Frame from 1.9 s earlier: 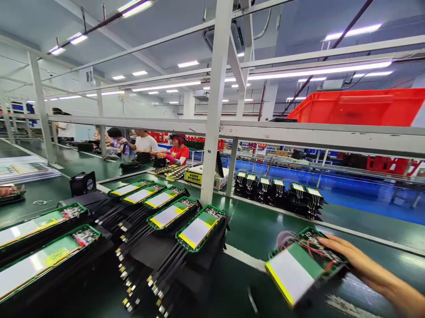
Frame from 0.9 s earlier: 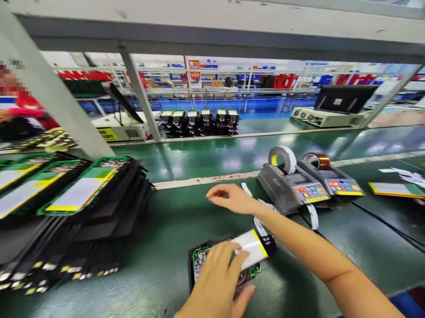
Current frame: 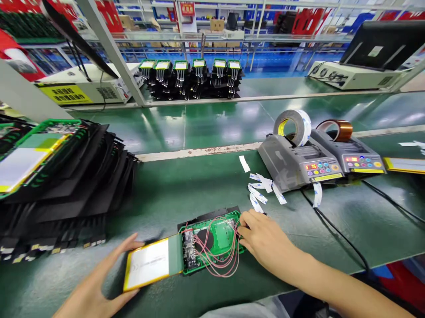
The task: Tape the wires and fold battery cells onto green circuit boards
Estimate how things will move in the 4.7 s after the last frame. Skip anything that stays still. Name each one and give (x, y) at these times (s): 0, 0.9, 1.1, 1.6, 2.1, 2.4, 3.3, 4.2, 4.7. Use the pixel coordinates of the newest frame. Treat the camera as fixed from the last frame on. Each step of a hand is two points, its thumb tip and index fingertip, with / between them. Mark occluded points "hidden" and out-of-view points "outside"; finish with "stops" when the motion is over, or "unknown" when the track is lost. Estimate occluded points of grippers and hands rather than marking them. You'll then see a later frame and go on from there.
left hand: (134, 278)/(136, 238) (200, 220)/(199, 225) (179, 215)/(176, 218) (235, 231)/(238, 235) (237, 232)/(239, 233) (227, 225)/(226, 228) (225, 216)/(223, 224) (188, 267)/(215, 259) (206, 267)/(219, 259)
right hand: (243, 237)/(243, 239) (242, 240)/(240, 242) (243, 243)/(242, 245) (243, 242)/(243, 246) (244, 243)/(243, 245) (244, 244)/(242, 246) (246, 241)/(241, 244) (252, 258)/(242, 250) (246, 258)/(248, 249)

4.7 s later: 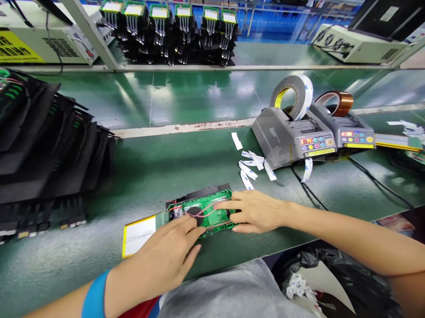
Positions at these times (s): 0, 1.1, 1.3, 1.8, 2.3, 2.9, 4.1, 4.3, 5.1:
tape strip with white backing: (307, 170) (295, 175) (224, 231) (213, 222) (211, 219) stops
left hand: (194, 242)/(206, 233) (199, 234)/(205, 233) (198, 235)/(206, 235) (196, 236)/(203, 233) (196, 236)/(202, 235) stops
right hand: (233, 231)/(235, 223) (296, 182)/(297, 184) (227, 230)/(227, 228) (207, 221)/(207, 220) (204, 228)/(203, 212) (205, 201)/(196, 186) (202, 203)/(204, 207) (201, 204)/(204, 205) (205, 207)/(205, 204)

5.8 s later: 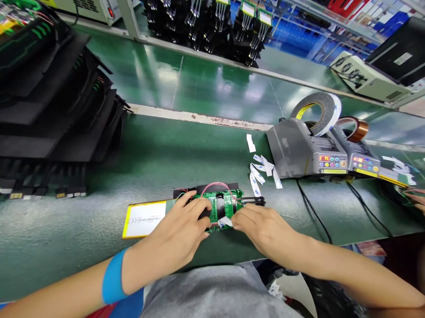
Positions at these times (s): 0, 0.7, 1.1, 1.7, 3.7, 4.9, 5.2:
green circuit board in black housing: (211, 210) (223, 209) (216, 212) (216, 212) (221, 206) (209, 217) (207, 223)
silver battery cell with yellow edges: (147, 219) (147, 219) (147, 219) (147, 219) (147, 219) (151, 238) (225, 224)
tape strip with white backing: (224, 221) (225, 208) (226, 208) (224, 209) hidden (224, 214) hidden
left hand: (208, 230)/(209, 232) (225, 216)/(232, 192) (202, 198)/(206, 197) (205, 203)/(218, 199) (203, 203)/(217, 201) (141, 258)/(139, 197) (180, 215)/(197, 207)
right hand: (239, 223)/(237, 230) (237, 208)/(235, 183) (237, 202)/(231, 188) (238, 194)/(232, 190) (222, 226)/(226, 195) (213, 229)/(209, 198) (205, 247)/(215, 193)

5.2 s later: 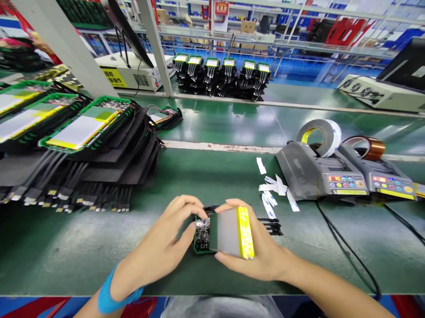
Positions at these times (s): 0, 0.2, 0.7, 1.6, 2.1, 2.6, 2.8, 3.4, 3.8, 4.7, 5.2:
green circuit board in black housing: (219, 233) (222, 231) (227, 231) (231, 230) (230, 229) (226, 229) (226, 230) (225, 230) (225, 233) stops
silver battery cell with yellow edges: (232, 232) (239, 231) (248, 226) (245, 227) (243, 229) (236, 230) stops
left hand: (198, 225)/(211, 219) (206, 231)/(216, 224) (212, 222)/(213, 221) (208, 240)/(212, 220) (208, 238)/(213, 223) (201, 238)/(215, 211) (205, 239)/(211, 214) (205, 233)/(211, 219) (204, 236)/(212, 231) (190, 252)/(214, 256) (194, 254)/(214, 240)
right hand: (218, 255)/(224, 206) (229, 256)/(238, 209) (247, 245)/(255, 209) (244, 250)/(251, 211) (242, 245)/(236, 216) (235, 245)/(229, 219) (235, 245)/(228, 219) stops

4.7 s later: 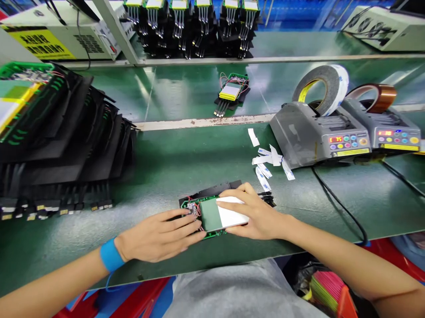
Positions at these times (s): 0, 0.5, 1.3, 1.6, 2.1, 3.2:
left hand: (182, 240)/(207, 241) (186, 241)/(205, 225) (193, 255)/(209, 220) (197, 250)/(209, 215) (195, 250)/(212, 224) (188, 202)/(185, 186)
right hand: (228, 230)/(217, 206) (229, 229)/(218, 206) (227, 228)/(217, 208) (224, 226)/(213, 205) (219, 230)/(213, 198) (195, 198)/(198, 197)

